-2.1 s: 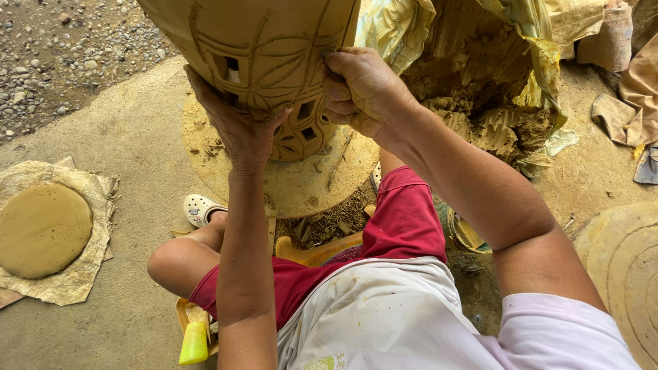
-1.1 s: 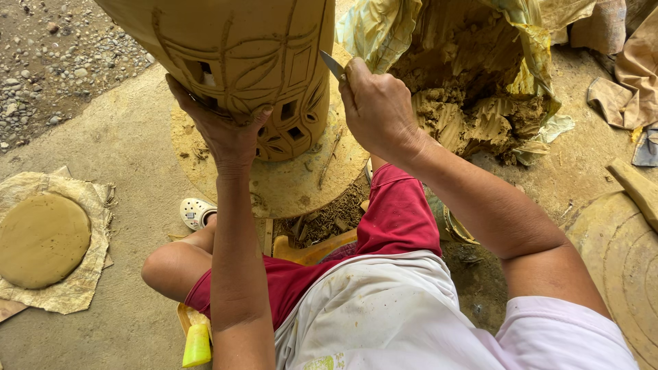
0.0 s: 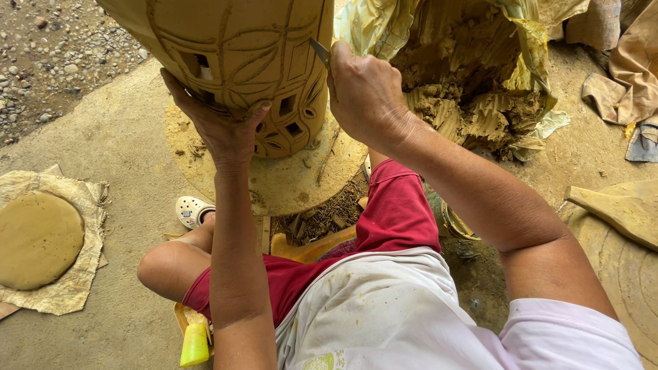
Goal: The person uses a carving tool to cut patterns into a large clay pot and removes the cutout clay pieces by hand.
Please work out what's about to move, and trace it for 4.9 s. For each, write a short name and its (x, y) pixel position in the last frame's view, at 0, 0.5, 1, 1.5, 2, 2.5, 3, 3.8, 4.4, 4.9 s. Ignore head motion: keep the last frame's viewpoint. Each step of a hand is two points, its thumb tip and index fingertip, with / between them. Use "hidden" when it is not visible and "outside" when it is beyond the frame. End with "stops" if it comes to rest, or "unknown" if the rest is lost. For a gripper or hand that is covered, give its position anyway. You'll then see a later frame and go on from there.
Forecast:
tall carved clay pot: (250, 60) (248, 66) (248, 65) (249, 69) (249, 73) (249, 77) (249, 65) (251, 65) (246, 68) (244, 72)
small metal knife: (322, 53) (318, 42) (317, 46) (312, 50) (313, 62) (314, 69) (314, 76) (314, 61) (309, 52) (303, 48)
right hand: (336, 66)/(344, 75) (328, 51)/(341, 50) (322, 58)/(332, 66) (317, 65)/(325, 65) (316, 73)/(324, 73) (317, 79)/(325, 76) (323, 86)/(330, 97) (321, 78)/(336, 84) (315, 67)/(328, 75) (307, 58)/(319, 74)

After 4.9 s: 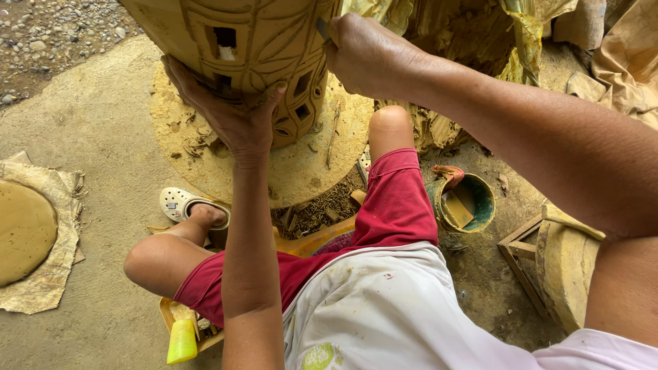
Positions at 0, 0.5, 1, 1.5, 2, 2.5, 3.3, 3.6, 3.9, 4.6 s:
round pottery turntable: (262, 121) (262, 121) (262, 121) (262, 121) (262, 121) (279, 118) (274, 123) stops
small metal knife: (324, 30) (317, 44) (327, 55) (338, 66) (350, 78) (366, 58) (319, 74) (314, 46) (313, 40) (330, 139)
rectangular clay cutout piece: hidden hidden hidden hidden (338, 59) (363, 57) hidden hidden hidden hidden
left hand: (284, 84)/(176, 65) (282, 83)/(173, 65) (281, 83)/(174, 67) (284, 86)/(175, 66) (285, 94)/(182, 71) (334, 81)/(309, 59) (285, 195)/(242, 171) (285, 197)/(243, 174) (286, 198)/(243, 174) (296, 196)/(246, 165)
right hand: (328, 41)/(338, 59) (325, 58)/(333, 63) (326, 68)/(330, 68) (320, 68)/(328, 78) (369, 79)/(374, 87) (384, 59)/(390, 55) (339, 77)/(340, 75) (332, 45)/(336, 43) (332, 38)/(334, 35) (343, 146)/(346, 144)

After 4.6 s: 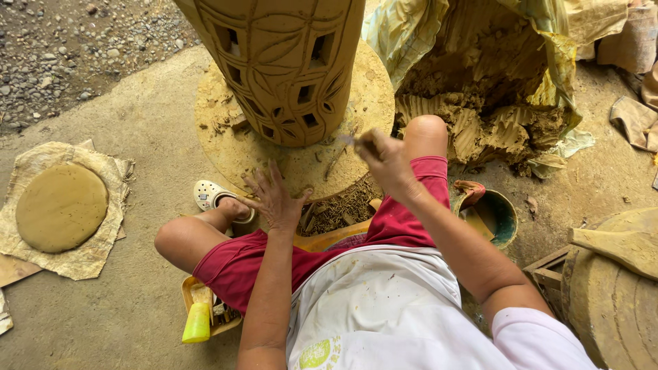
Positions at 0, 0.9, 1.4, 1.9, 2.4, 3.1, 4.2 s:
tall carved clay pot: (280, 60) (278, 62) (284, 74) (282, 73) (280, 71) stops
small metal knife: (347, 141) (351, 167) (360, 157) (348, 163) (327, 182) stops
thin clay-covered carving stick: (338, 156) (338, 156) (338, 156) (338, 156) (338, 156) (338, 156) (381, 201)
left hand: (312, 193)/(269, 160) (247, 181)/(221, 192) (265, 189)/(239, 199) (291, 188)/(259, 196) (265, 190)/(243, 197) (250, 192)/(243, 191) (301, 207)/(314, 213)
right hand: (357, 147)/(360, 145) (357, 174)/(357, 175) (367, 166)/(360, 168) (358, 171)/(352, 174) (338, 180)/(332, 179) (389, 117)/(386, 112) (347, 216)/(344, 205)

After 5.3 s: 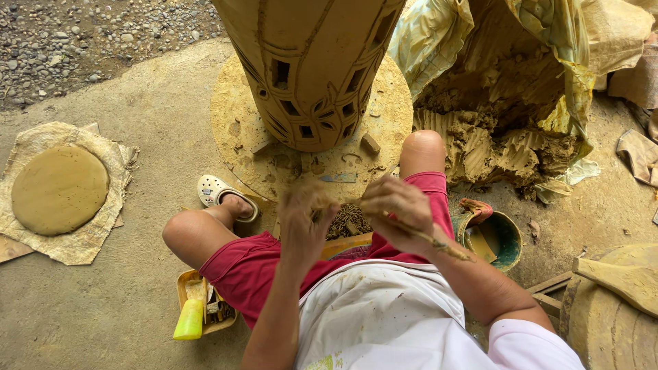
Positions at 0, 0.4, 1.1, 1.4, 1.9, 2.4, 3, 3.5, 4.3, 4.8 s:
thin clay-covered carving stick: (413, 231) (387, 136) (373, 106) (372, 105) (376, 101) (394, 100) (409, 105) (354, 111) (379, 111) (426, 108)
left hand: (337, 208)/(328, 194) (316, 204)/(273, 170) (312, 207)/(276, 172) (309, 207)/(274, 171) stops
right hand: (362, 209)/(363, 209) (351, 99)/(354, 105) (338, 75)/(337, 74) (334, 75)/(337, 74) (337, 74)/(340, 74) (361, 75)/(364, 69) (381, 74)/(385, 78) (329, 87)/(333, 83) (353, 85)/(355, 84) (393, 76)/(398, 80)

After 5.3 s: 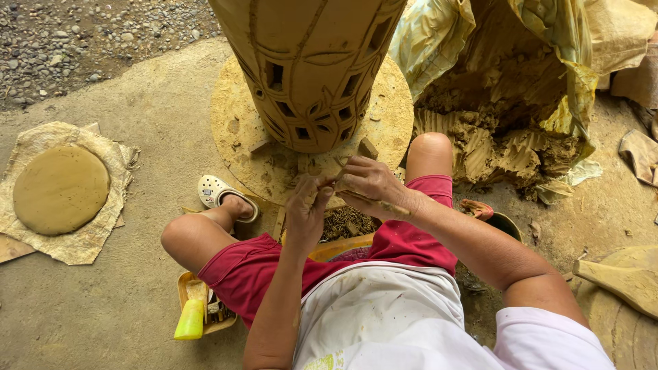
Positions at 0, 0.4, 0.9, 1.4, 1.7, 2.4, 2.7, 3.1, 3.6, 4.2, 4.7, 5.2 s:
thin clay-covered carving stick: (370, 197) (417, 102) (389, 79) (393, 71) (401, 67) (439, 52) (476, 46) (401, 93) (417, 80) (474, 49) (358, 128) (351, 119)
left hand: (330, 190)/(330, 182) (299, 208)/(271, 173) (301, 209)/(271, 177) (301, 209)/(272, 176) (301, 209)/(272, 176) (300, 209)/(273, 176) (301, 209)/(273, 175) (299, 209)/(272, 177) (301, 210)/(274, 177) (302, 208)/(275, 176) (303, 208)/(280, 179) (303, 209)/(280, 178)
right hand: (343, 195)/(341, 190) (354, 81)/(365, 83) (339, 58)/(346, 52) (348, 45)/(355, 46) (343, 47)/(349, 43) (375, 27)/(379, 29) (411, 9)/(415, 16) (341, 73)/(352, 70) (362, 55)/(370, 54) (422, 9)/(421, 20) (332, 98)/(340, 100) (329, 90)/(334, 90)

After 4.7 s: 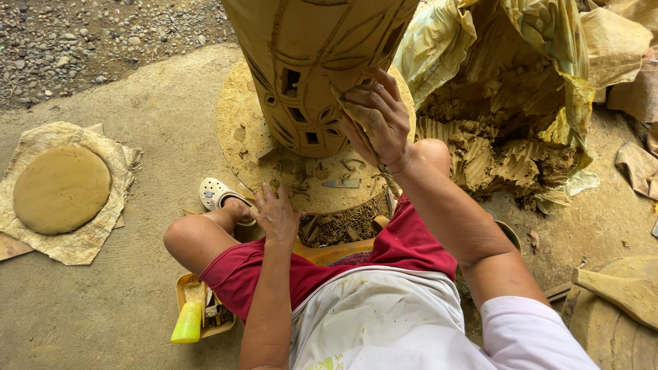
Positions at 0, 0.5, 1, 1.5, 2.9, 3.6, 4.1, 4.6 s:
thin clay-covered carving stick: (364, 137) (357, 127) (358, 125) (356, 126) (350, 132) (351, 143) (356, 212) (389, 182)
left hand: (304, 214)/(281, 183) (304, 214)/(281, 183) (304, 214)/(282, 183) (304, 213)/(281, 182) (306, 213)/(284, 184) (309, 213)/(284, 183) (317, 201)/(309, 178) (308, 216)/(287, 185)
right hand: (339, 106)/(347, 108) (335, 97)/(341, 98) (339, 97)/(346, 99) (343, 99)/(350, 103) (334, 99)/(343, 101) (341, 118)/(344, 119) (329, 196)/(331, 195) (385, 177)/(385, 176)

